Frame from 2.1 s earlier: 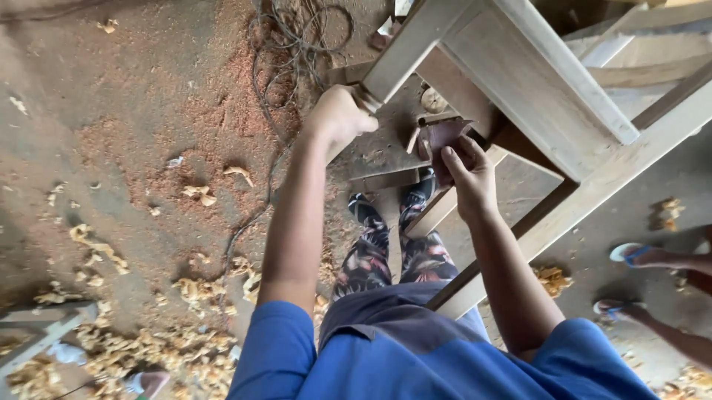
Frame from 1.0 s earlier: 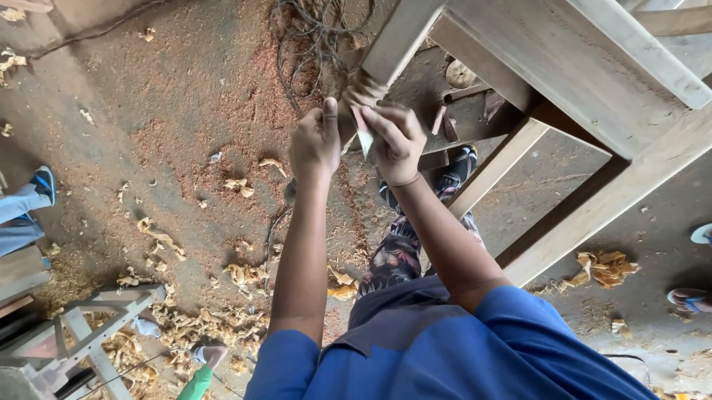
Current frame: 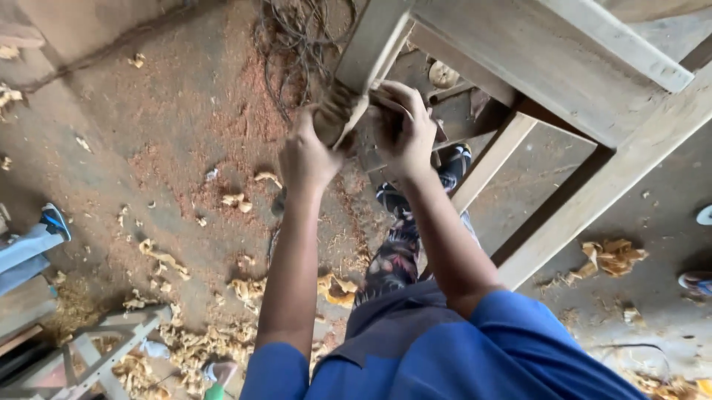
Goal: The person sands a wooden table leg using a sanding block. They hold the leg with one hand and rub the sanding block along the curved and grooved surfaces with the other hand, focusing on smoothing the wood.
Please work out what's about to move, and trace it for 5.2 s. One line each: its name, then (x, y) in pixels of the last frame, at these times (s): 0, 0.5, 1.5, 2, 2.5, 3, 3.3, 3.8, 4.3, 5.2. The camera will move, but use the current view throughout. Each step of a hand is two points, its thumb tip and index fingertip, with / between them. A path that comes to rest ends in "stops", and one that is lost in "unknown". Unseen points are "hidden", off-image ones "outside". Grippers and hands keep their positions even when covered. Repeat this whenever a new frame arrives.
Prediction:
folded reddish-brown sandpaper: (384, 109) (344, 89) (323, 88) (369, 102) (411, 116) (369, 106) (344, 95) (340, 97) (309, 65) (336, 87)
left hand: (354, 135)/(324, 118) (325, 126)/(323, 133) (344, 132)/(324, 126) (344, 134)/(324, 130) (369, 95)/(338, 82) (315, 100)/(335, 138) (310, 106)/(326, 145) (314, 110)/(328, 139) (304, 109)/(325, 144) (308, 116)/(325, 141)
right hand: (367, 109)/(378, 93) (326, 87)/(331, 73) (321, 88)/(325, 75) (314, 79)/(318, 76) (398, 112)/(412, 106) (360, 101)/(368, 96) (354, 94)/(343, 90) (345, 86)/(335, 83) (303, 56)/(317, 54) (320, 90)/(320, 90)

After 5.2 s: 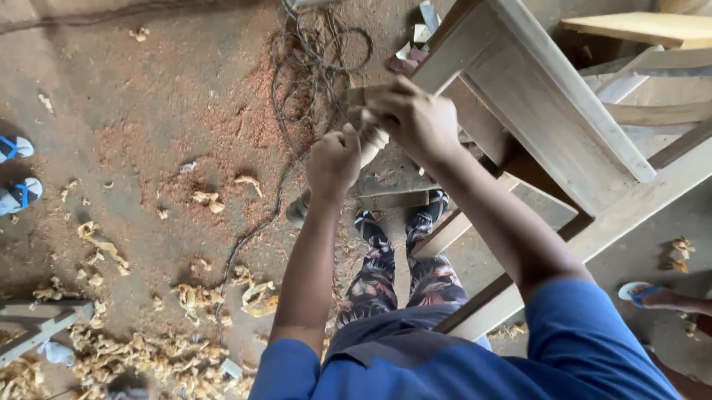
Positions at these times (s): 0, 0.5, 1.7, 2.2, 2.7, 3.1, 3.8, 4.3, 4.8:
folded reddish-brown sandpaper: (393, 115) (403, 128) hidden hidden (370, 117) (371, 117) (388, 119) (388, 122) (405, 140)
right hand: (377, 113)/(376, 113) (394, 125)/(386, 117) (372, 82)/(379, 93) (361, 91)/(378, 102) (367, 105)/(369, 103) (375, 115)/(367, 109) (394, 114)/(390, 110) (394, 115)/(389, 110) (410, 142)/(399, 140)

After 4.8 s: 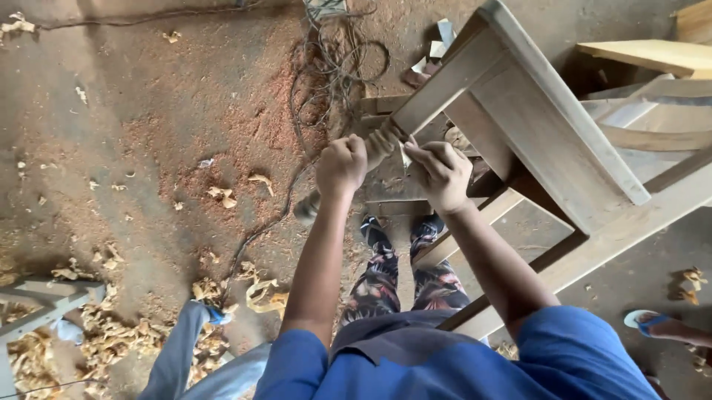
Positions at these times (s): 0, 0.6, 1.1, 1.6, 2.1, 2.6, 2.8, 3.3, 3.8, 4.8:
folded reddish-brown sandpaper: (405, 149) (427, 158) (409, 156) (452, 190) (416, 160) (399, 160) (393, 168) (410, 187) (410, 163) (396, 162)
left hand: (356, 141)/(361, 158) (355, 140)/(360, 157) (387, 141)/(373, 135) (414, 147)/(416, 148) (383, 170)/(371, 154) (375, 164)/(366, 152) (374, 163)/(367, 149) (382, 159)/(370, 139) (376, 132)/(380, 142) (375, 131)/(372, 153)
right hand: (410, 152)/(399, 149) (426, 152)/(417, 150) (425, 157)/(415, 151) (448, 172)/(457, 161) (413, 150)/(413, 146) (404, 164)/(407, 144) (393, 158)/(395, 148) (407, 168)/(411, 165) (401, 156)/(406, 148) (388, 151)/(390, 146)

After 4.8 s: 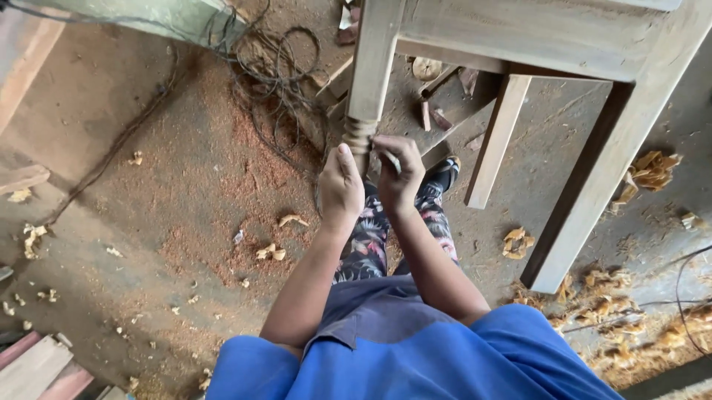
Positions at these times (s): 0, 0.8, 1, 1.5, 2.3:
folded reddish-brown sandpaper: (385, 157) (409, 163) (389, 136) hidden hidden
left hand: (344, 146)/(357, 162) (376, 148)/(355, 137) (373, 143)/(362, 134) (372, 147)/(352, 125) (376, 153)/(357, 157)
right hand: (370, 152)/(368, 148) (408, 142)/(404, 136) (370, 133)/(378, 127) (340, 127)/(342, 125) (351, 130)/(341, 121)

